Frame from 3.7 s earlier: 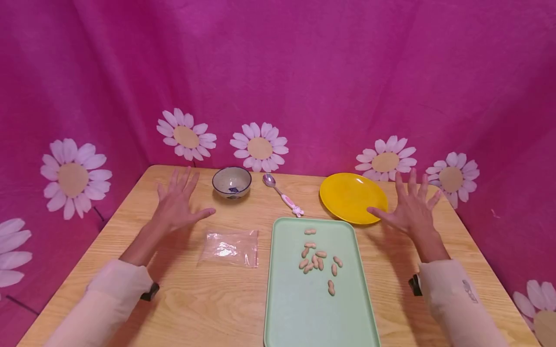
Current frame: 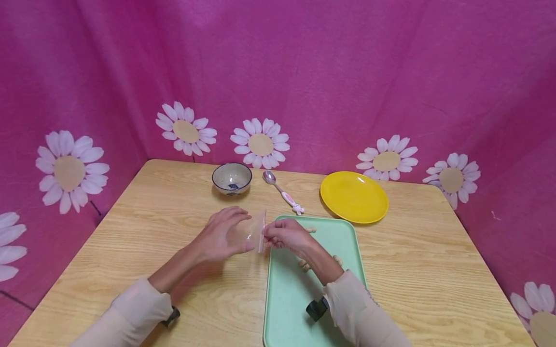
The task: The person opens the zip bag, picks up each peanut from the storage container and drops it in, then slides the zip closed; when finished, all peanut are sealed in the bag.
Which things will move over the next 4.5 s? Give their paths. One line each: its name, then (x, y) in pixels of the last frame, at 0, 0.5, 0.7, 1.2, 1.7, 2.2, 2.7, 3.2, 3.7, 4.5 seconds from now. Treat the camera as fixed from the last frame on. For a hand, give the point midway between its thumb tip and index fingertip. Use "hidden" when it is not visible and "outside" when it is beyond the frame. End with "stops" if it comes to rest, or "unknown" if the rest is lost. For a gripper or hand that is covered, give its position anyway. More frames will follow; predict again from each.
clear plastic zip bag: (246, 236) (244, 243) (244, 245) (246, 247) (246, 248) (246, 249) (248, 245) (250, 241) (243, 238) (245, 238)
left hand: (257, 226) (265, 224) (265, 227) (263, 229) (261, 225) (262, 230) (267, 238) (268, 234) (261, 227) (261, 230)
right hand: (268, 230) (267, 231) (267, 232) (269, 231) (273, 230) (270, 232) (272, 233) (270, 236) (285, 225) (312, 227)

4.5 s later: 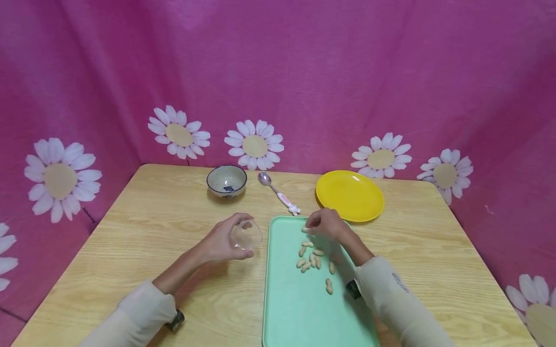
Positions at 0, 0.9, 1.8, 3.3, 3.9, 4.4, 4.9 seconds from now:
peanut in shell: (307, 229) (297, 218) (255, 227) hidden hidden hidden hidden
peanut in shell: (308, 244) (308, 244) (308, 244) (308, 244) (306, 243) (304, 234) (289, 217)
right hand: (309, 227) (301, 216) (262, 225) (309, 229) (310, 241) (308, 232) (293, 216)

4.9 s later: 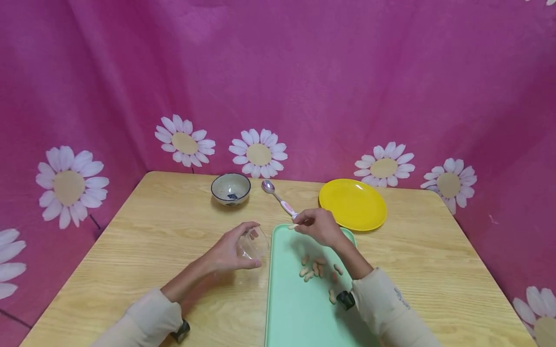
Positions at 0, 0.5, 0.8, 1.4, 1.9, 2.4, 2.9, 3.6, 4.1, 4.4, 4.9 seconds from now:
peanut in shell: (293, 226) (273, 227) (262, 237) hidden hidden hidden hidden hidden hidden hidden hidden
peanut in shell: (305, 260) (305, 260) (305, 260) (305, 260) (305, 260) (305, 260) (306, 260) (299, 236) (275, 237) (263, 240) hidden
right hand: (297, 224) (279, 225) (269, 233) (278, 234) (309, 239) (308, 252) (307, 257) (303, 235) (281, 233) (271, 235) (283, 235)

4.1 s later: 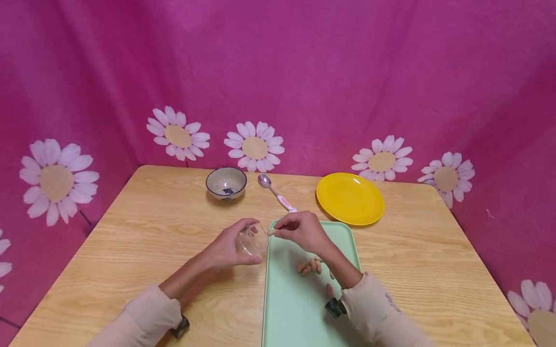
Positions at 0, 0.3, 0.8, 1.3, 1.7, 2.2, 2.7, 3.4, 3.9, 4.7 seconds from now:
peanut in shell: (272, 232) (260, 236) hidden hidden hidden hidden hidden hidden hidden hidden
peanut in shell: (319, 258) (319, 258) (319, 258) (319, 258) (319, 258) (319, 257) (320, 248) (289, 228) (263, 232) hidden
right hand: (278, 228) (267, 231) (280, 230) (309, 236) (322, 246) (321, 251) (321, 243) (292, 226) (271, 229) (296, 235)

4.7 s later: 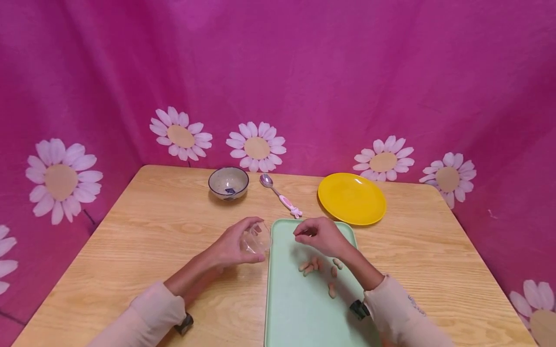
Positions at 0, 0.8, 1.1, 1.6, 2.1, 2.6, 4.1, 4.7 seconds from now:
peanut in shell: (314, 263) (314, 263) (315, 264) (313, 250) (287, 233) (262, 233) hidden hidden
right hand: (298, 234) (312, 254) (313, 254) (313, 240) (292, 226) (271, 228) (318, 252) (318, 258)

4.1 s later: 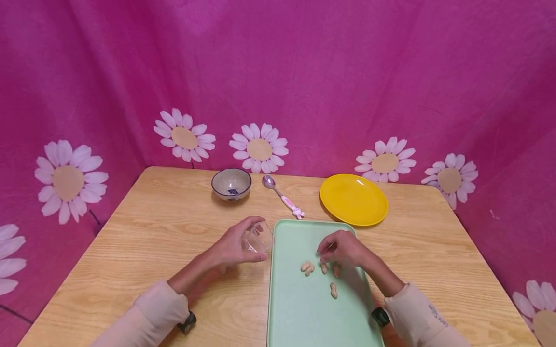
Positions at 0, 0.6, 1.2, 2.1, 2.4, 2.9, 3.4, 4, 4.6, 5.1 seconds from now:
peanut in shell: (324, 267) (323, 267) (312, 248) (264, 233) hidden hidden hidden hidden hidden hidden
peanut in shell: (305, 266) (305, 266) (305, 266) (305, 266) (305, 266) (305, 266) (304, 266) (301, 249) (282, 228) (261, 238)
right hand: (321, 252) (321, 258) (313, 240) (272, 227) (284, 228) (305, 247) (307, 260) (303, 246) (286, 225) (270, 231)

